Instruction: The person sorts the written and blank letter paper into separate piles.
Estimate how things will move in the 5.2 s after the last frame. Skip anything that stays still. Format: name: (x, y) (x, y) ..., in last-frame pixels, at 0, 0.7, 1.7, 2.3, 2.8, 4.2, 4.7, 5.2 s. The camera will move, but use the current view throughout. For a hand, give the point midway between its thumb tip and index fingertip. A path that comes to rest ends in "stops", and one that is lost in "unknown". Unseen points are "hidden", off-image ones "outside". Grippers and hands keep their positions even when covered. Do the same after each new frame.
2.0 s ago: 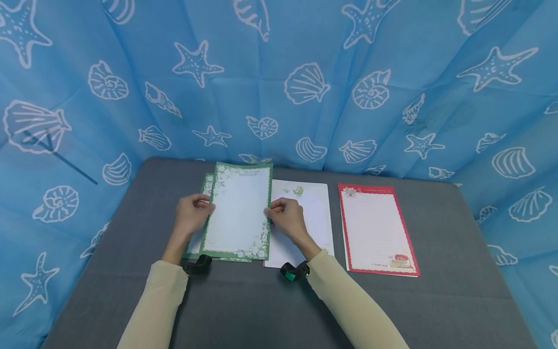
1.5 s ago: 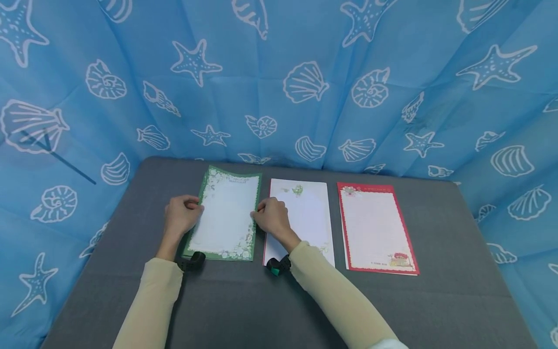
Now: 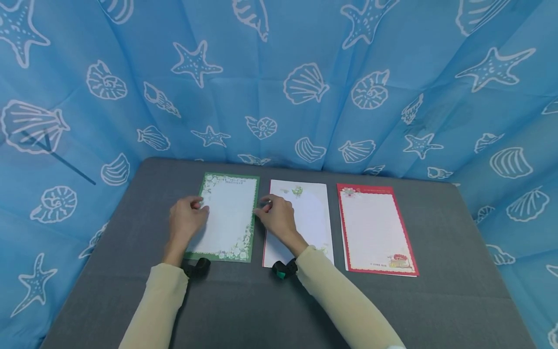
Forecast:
white letter paper with leaf motifs: (299, 223) (299, 223) (299, 223) (299, 225) (298, 223) (330, 213) (358, 219) (372, 224)
left hand: (209, 202) (262, 205) (285, 211) (278, 215) (277, 213) (306, 206) (333, 210) (345, 219)
right hand: (264, 204) (290, 205) (318, 213) (330, 218) (330, 216) (366, 211) (392, 214) (406, 220)

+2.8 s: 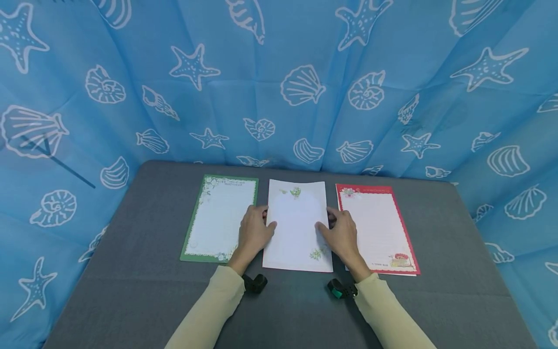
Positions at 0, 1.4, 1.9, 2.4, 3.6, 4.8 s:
white letter paper with leaf motifs: (297, 224) (329, 213) (356, 219) (371, 224) (374, 228) (375, 228)
left hand: (276, 214) (305, 207) (332, 211) (344, 219) (350, 230) (306, 212)
right hand: (329, 216) (364, 211) (390, 214) (404, 219) (408, 226) (347, 216)

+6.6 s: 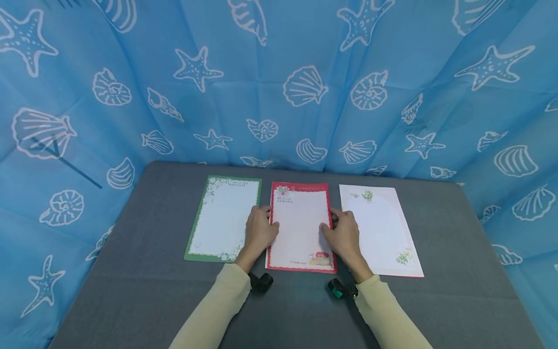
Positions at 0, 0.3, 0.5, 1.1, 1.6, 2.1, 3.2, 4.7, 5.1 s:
red-bordered written letter paper: (301, 226) (301, 225) (300, 224) (285, 210) (255, 211) (232, 215) (227, 218) stops
left hand: (280, 214) (280, 211) (281, 210) (263, 205) (233, 204) (211, 206) (206, 214) (278, 207) (289, 211)
right hand: (333, 217) (334, 215) (334, 214) (319, 211) (288, 210) (267, 214) (262, 215) (315, 208) (324, 211)

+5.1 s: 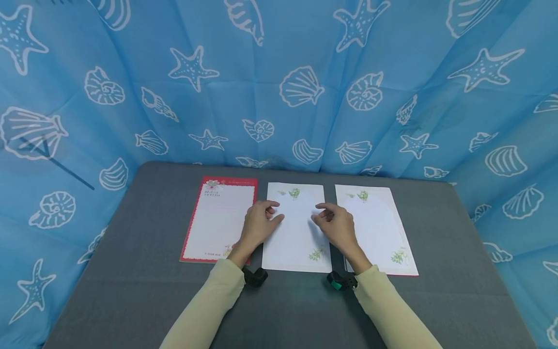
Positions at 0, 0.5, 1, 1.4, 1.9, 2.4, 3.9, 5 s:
white letter paper with leaf motifs: (296, 226) (296, 226) (296, 226) (296, 224) (296, 225) (298, 219) (370, 219) (373, 228)
left hand: (286, 211) (282, 212) (282, 213) (280, 211) (275, 210) (276, 208) (342, 211) (346, 221)
right hand: (320, 211) (326, 216) (326, 218) (328, 216) (329, 213) (332, 213) (403, 213) (409, 225)

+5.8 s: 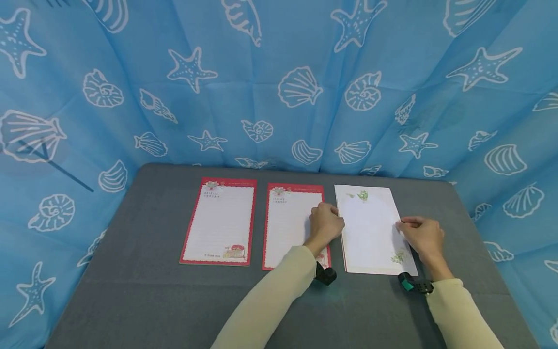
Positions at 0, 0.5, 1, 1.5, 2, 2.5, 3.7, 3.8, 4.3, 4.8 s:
red-bordered written letter paper: (296, 227) (296, 227) (296, 227) (296, 227) (296, 227) (296, 227) (289, 216) (284, 215) (254, 211) (229, 217)
left hand: (345, 217) (326, 212) (303, 212) (290, 211) (284, 213) (280, 212) (267, 205) (262, 204) (230, 201) (206, 205)
right hand: (407, 224) (383, 218) (345, 216) (318, 215) (320, 216) (324, 216) (322, 210) (318, 209) (288, 205) (263, 209)

